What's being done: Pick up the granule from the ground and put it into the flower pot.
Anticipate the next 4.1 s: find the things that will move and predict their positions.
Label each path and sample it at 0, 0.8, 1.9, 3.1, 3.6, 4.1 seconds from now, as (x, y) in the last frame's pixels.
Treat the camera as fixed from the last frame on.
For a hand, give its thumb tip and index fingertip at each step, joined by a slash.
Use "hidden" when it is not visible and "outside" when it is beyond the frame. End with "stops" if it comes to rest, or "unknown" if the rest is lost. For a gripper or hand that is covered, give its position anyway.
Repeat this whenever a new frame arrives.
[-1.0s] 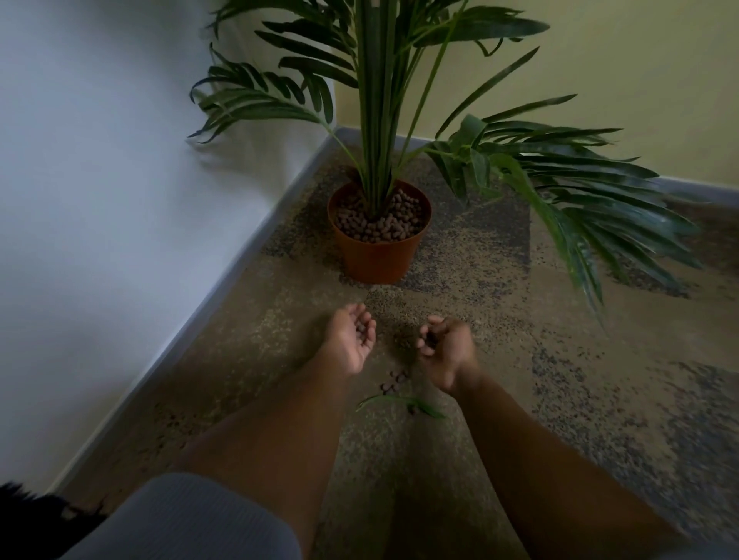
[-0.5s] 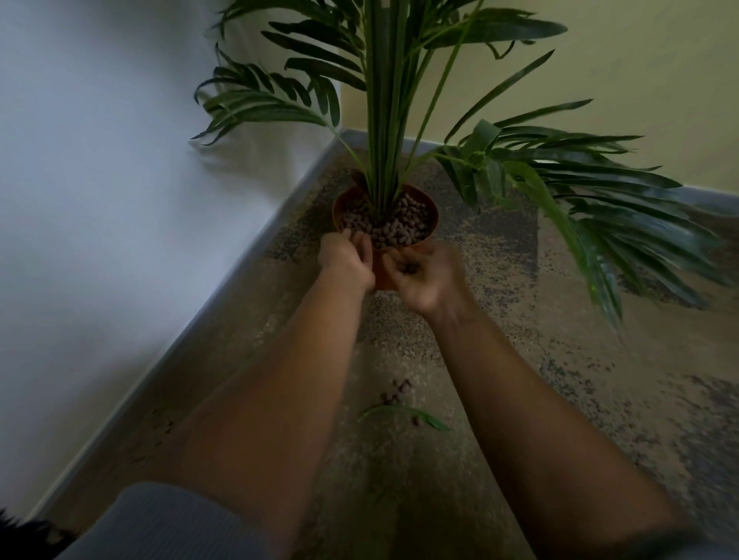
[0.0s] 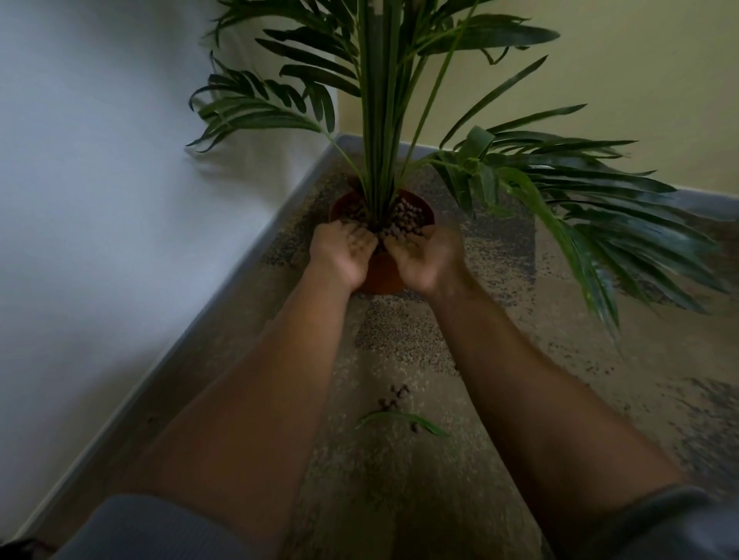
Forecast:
handful of brown granules: (387, 404) (387, 404) hidden hidden (372, 369) hidden
handful of brown granules: (401, 391) (401, 391) (401, 391) (409, 387) (419, 378) (409, 278)
left hand: (344, 224)/(361, 226) (409, 378)/(397, 369) (396, 390)/(400, 386) (395, 409)/(397, 399) (372, 355)/(386, 349) (331, 254)/(340, 238)
right hand: (425, 219)/(402, 219) (447, 353)/(452, 361) (453, 372)/(454, 363) (406, 395)/(401, 394) (418, 365)/(412, 363) (420, 253)/(397, 255)

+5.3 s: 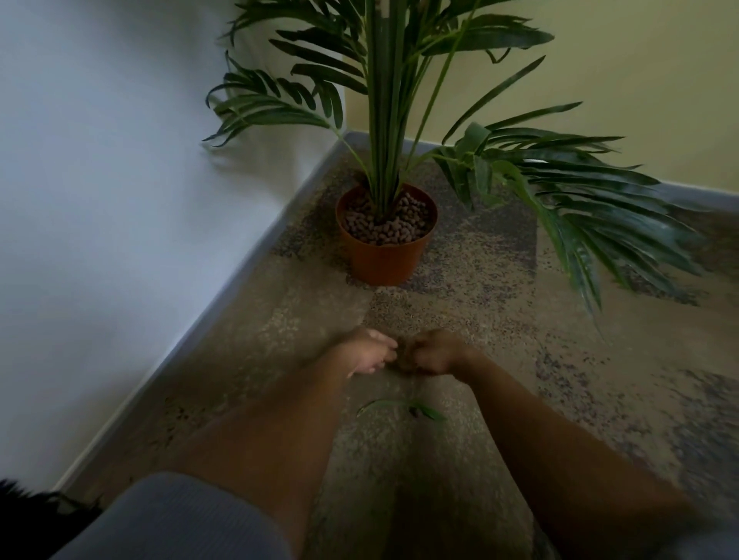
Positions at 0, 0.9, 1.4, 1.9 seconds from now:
green leaf: (403, 403) (411, 326) (415, 285) (422, 203)
left hand: (394, 355)/(399, 348) (415, 420)/(415, 407) (382, 300)/(393, 301) (357, 223)/(359, 218)
right hand: (408, 366)/(410, 367) (423, 405)/(415, 396) (425, 320)/(423, 313) (421, 236)/(421, 232)

